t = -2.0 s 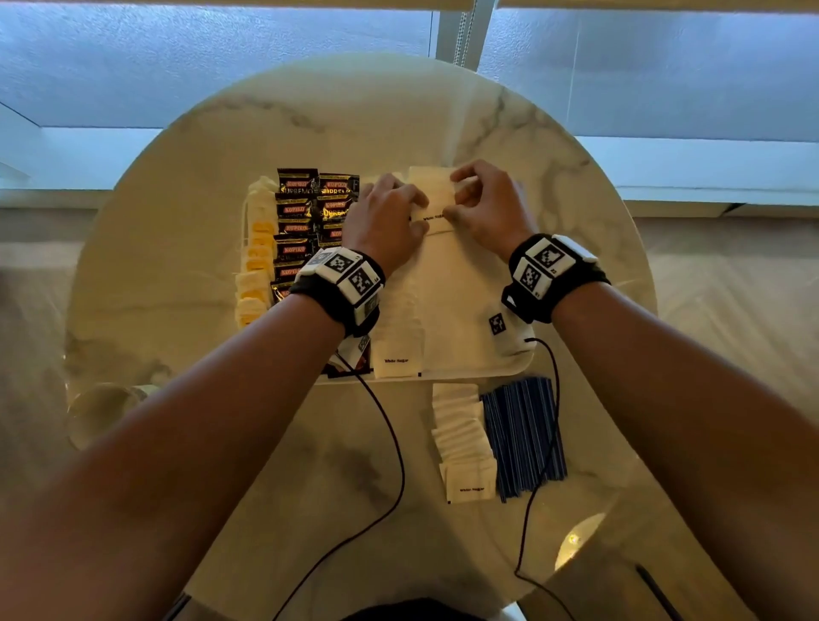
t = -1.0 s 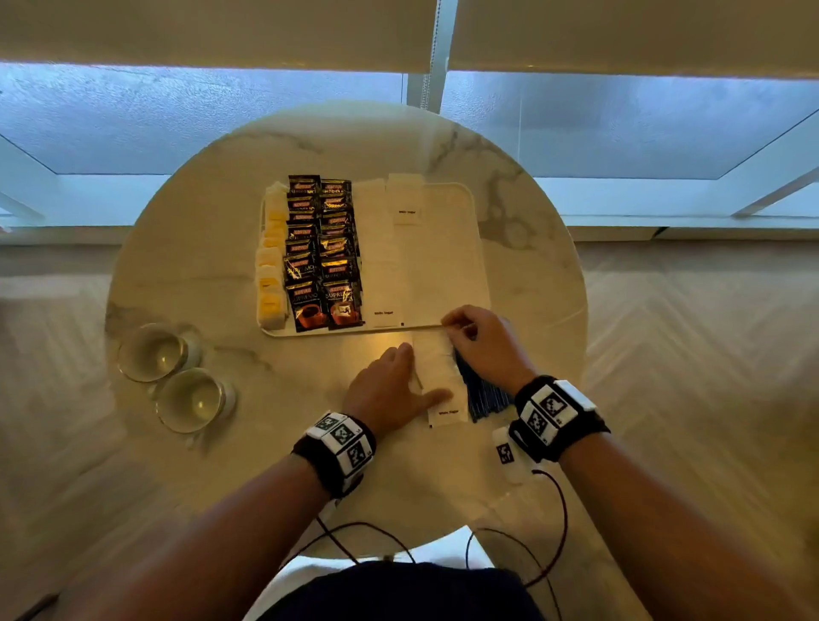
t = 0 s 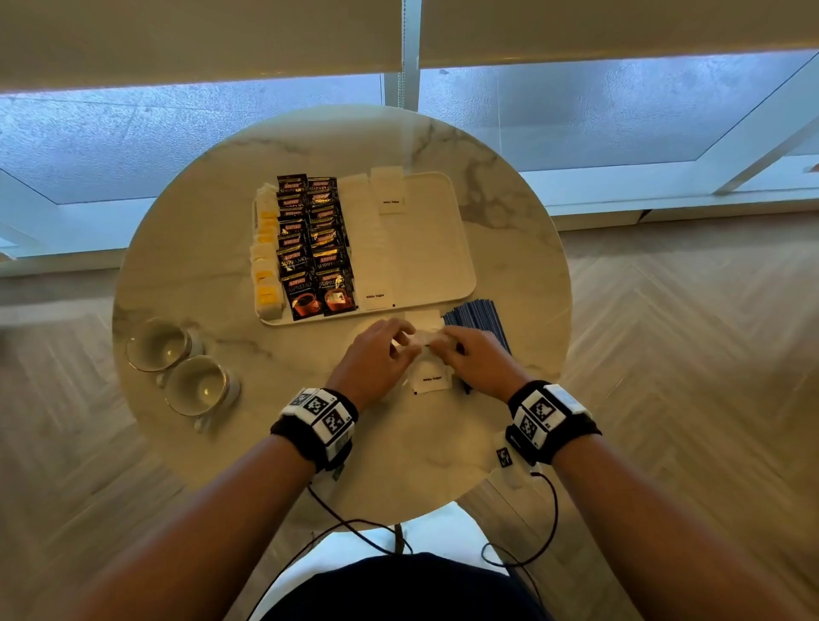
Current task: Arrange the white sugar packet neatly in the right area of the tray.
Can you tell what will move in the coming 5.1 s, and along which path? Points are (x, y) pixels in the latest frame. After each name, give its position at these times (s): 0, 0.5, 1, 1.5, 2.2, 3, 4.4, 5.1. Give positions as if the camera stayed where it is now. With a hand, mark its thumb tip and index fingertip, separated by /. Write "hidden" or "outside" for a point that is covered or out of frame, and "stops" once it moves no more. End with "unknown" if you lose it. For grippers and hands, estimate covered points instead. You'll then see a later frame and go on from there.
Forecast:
white sugar packet: (424, 339) (452, 324) (433, 304) (403, 221) (397, 209) stops
white sugar packet: (431, 374) (431, 374) (431, 374) (431, 374) (431, 374) (431, 374) (459, 327) (414, 259)
left hand: (422, 349)/(414, 335) (422, 371)/(412, 356) (410, 341)/(412, 335) (393, 216)/(389, 212) (390, 214)/(390, 200) (412, 347)/(406, 338) (427, 364)/(424, 357) (404, 257)/(408, 248)
right hand: (433, 345)/(436, 355) (455, 325)/(453, 319) (447, 296)/(433, 296) (416, 220)/(415, 207) (408, 206)/(410, 192) (434, 278)/(426, 275) (472, 323)/(469, 322) (422, 252)/(417, 254)

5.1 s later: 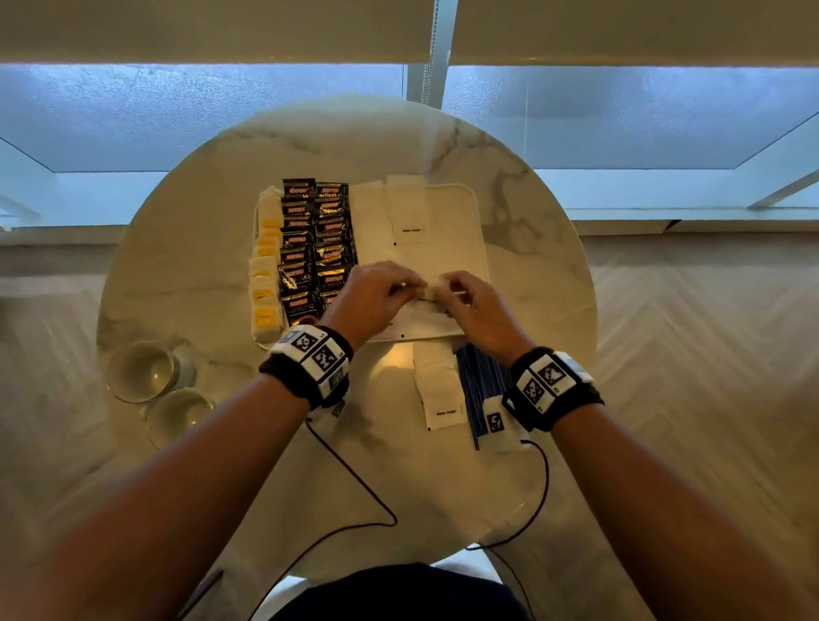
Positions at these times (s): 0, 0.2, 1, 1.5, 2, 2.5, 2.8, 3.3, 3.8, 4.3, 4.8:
white sugar packet: (429, 292) (422, 251) (418, 246) (414, 248) (414, 248) (414, 248) (414, 248) (414, 248) (414, 248) hidden hidden
white sugar packet: (445, 408) (445, 408) (445, 408) (445, 408) (445, 408) (443, 386) (468, 368) (462, 360) (438, 308) (420, 264) (419, 263)
left hand: (418, 292)/(423, 282) (410, 243)/(409, 235) (411, 250)/(410, 229) (419, 347)/(420, 336) (438, 426)/(436, 391) (437, 395)/(436, 381) (445, 421)/(427, 383) (440, 410)/(435, 400) (426, 315)/(423, 308) (414, 266)/(408, 246) (411, 267)/(412, 249)
right hand: (438, 287)/(433, 287) (433, 252)/(431, 245) (424, 247)/(429, 224) (447, 306)/(440, 298) (466, 380)/(460, 375) (446, 397)/(439, 397) (468, 376)/(468, 368) (482, 356)/(466, 357) (448, 318)/(444, 299) (430, 266)/(436, 252) (437, 258)/(431, 247)

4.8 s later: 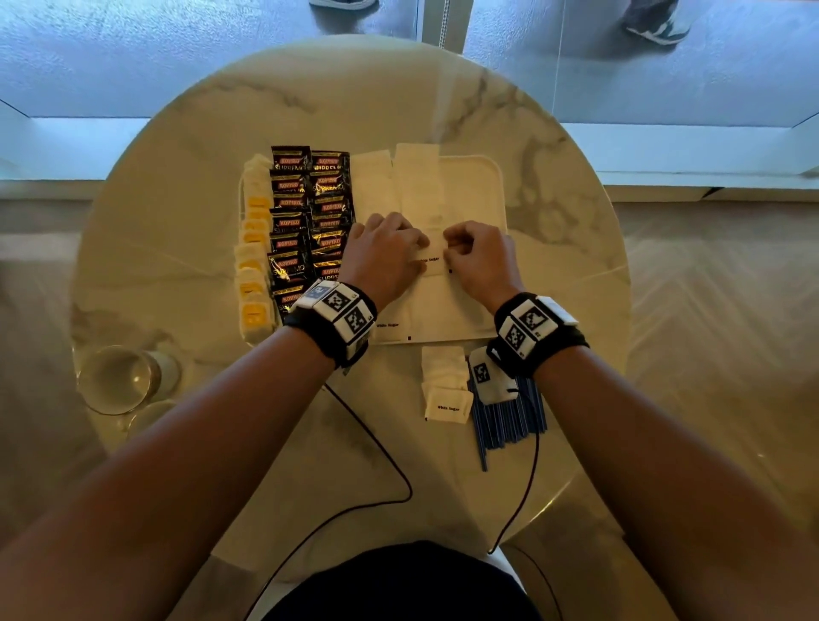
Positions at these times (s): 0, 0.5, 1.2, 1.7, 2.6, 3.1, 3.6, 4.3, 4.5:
white sugar packet: (448, 405) (448, 405) (447, 409) (478, 384) (449, 342) (437, 281) (436, 281) (430, 289) (430, 289)
left hand: (422, 259)/(423, 237) (437, 390)/(440, 370) (437, 423)/(441, 408) (443, 419)/(432, 367) (440, 334)/(442, 325) (427, 292)/(425, 264) (424, 290)/(423, 268) (444, 405)/(441, 364) (430, 402)/(427, 387)
right hand: (453, 249)/(447, 235) (473, 316)/(467, 307) (461, 429)/(465, 384) (487, 393)/(487, 403) (474, 329)/(458, 317) (454, 277)/(457, 266) (453, 273)/(454, 263) (479, 367)/(468, 361) (481, 388)/(470, 377)

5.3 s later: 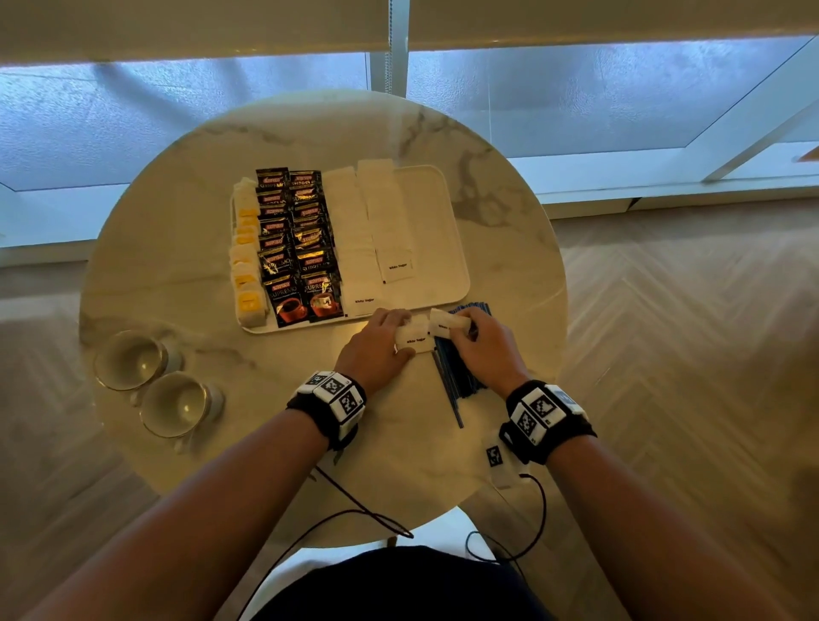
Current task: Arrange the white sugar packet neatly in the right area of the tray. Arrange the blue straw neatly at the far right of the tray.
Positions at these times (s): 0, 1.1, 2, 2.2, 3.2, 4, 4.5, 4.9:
white sugar packet: (448, 324) (407, 278) (399, 274) (399, 274) hidden hidden hidden hidden
white sugar packet: (415, 335) (415, 335) (415, 335) (413, 331) (406, 283) (403, 290) stops
bunch of blue straws: (475, 359) (475, 359) (475, 359) (475, 359) (475, 359) (475, 359) (485, 346) (458, 345)
left hand: (414, 351)/(410, 318) (399, 276)/(392, 268) (407, 314)/(403, 305) (408, 352)/(405, 335) (393, 280)/(397, 271) (405, 304)/(405, 290) (447, 367)/(434, 335) (441, 372)/(435, 335)
right hand: (457, 329)/(453, 322) (422, 276)/(417, 262) (426, 270)/(424, 254) (427, 293)/(422, 286) (419, 274)/(413, 269) (437, 279)/(434, 272) (471, 331)/(495, 333) (436, 351)/(465, 337)

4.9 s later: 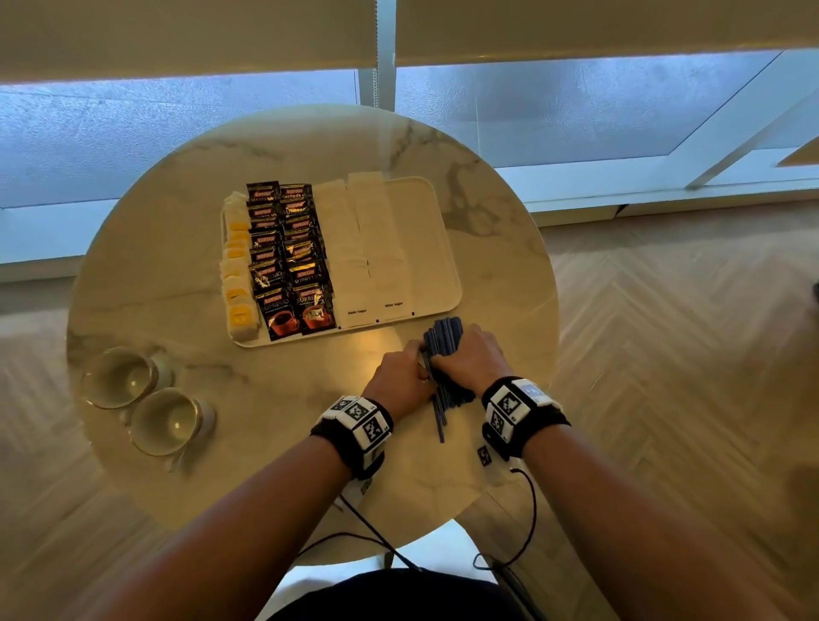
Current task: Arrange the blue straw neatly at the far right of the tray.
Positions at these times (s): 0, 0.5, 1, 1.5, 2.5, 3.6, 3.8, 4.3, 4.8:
bunch of blue straws: (450, 355) (452, 353) (475, 339) (431, 247) (417, 233) (426, 242) (427, 240) (420, 242) (420, 242)
bunch of blue straws: (438, 380) (438, 380) (438, 380) (438, 380) (438, 380) (438, 380) (438, 380) (438, 380) (425, 364)
left hand: (435, 382)/(428, 345) (423, 376)/(419, 346) (426, 345)/(426, 331) (424, 226)/(416, 222) (400, 212)/(400, 208) (418, 207)/(421, 197) (427, 212)/(426, 203) (423, 269)/(431, 255) (414, 364)/(416, 349)
right hand: (429, 361)/(458, 346) (441, 347)/(460, 344) (462, 333)/(471, 334) (413, 248)/(421, 248) (420, 219)/(429, 227) (429, 294)/(424, 304) (420, 284)/(412, 284) (468, 306)/(471, 303) (409, 374)/(437, 353)

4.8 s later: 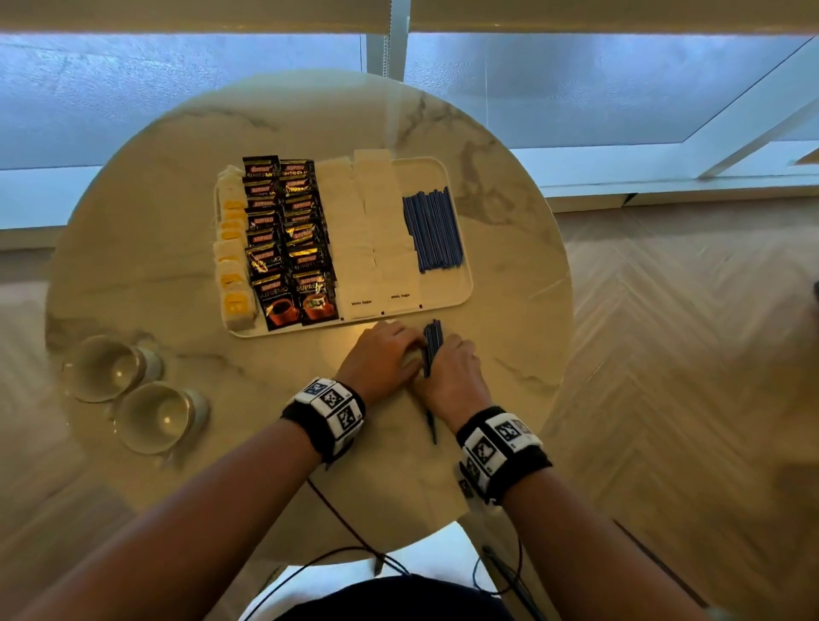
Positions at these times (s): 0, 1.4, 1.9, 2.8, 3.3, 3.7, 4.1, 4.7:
bunch of blue straws: (431, 360) (437, 340) (443, 317) (430, 215) (434, 223) (439, 224) (441, 227) (437, 221)
left hand: (421, 360)/(423, 344) (410, 334)/(413, 320) (419, 301)/(422, 304) (430, 183)/(430, 174) (430, 194)/(423, 182) (429, 181)/(431, 174) (438, 189)/(440, 186) (390, 170)/(394, 157)
right hand: (415, 371)/(445, 349) (432, 359)/(444, 358) (437, 333)/(443, 336) (424, 218)/(438, 213) (442, 219)/(447, 228) (456, 226)/(454, 215) (444, 281)/(451, 252) (444, 260)/(452, 247)

